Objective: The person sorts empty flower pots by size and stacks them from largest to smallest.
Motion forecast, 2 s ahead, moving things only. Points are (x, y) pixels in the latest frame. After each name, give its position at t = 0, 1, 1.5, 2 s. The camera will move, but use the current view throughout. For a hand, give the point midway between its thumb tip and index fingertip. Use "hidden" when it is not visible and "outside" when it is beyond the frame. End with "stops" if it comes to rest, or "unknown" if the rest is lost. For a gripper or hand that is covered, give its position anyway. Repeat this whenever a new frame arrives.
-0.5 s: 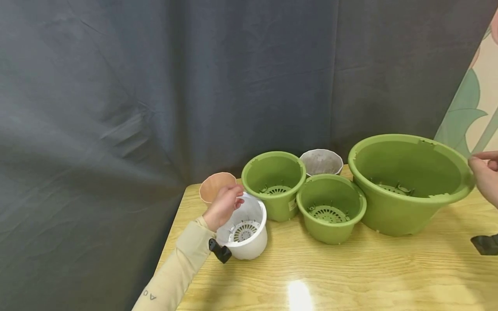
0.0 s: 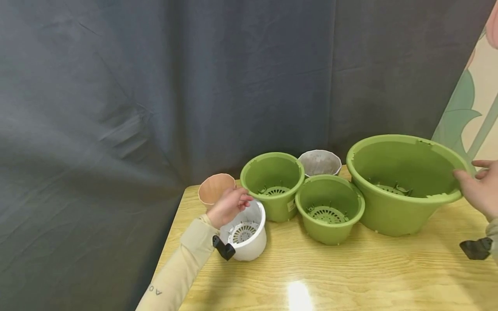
left hand: (256, 193) (259, 189) (261, 185) (262, 180)

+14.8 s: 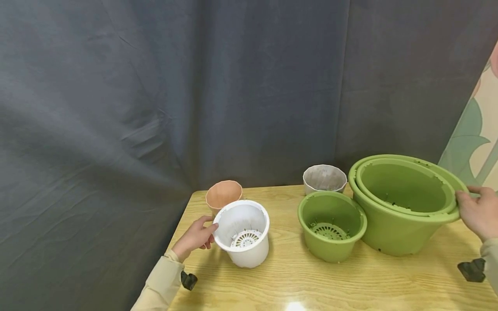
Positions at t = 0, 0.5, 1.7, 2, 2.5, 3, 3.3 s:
white plastic flower pot: (243, 233) (243, 233) (247, 234) (246, 232) (248, 221) (258, 209) (265, 205)

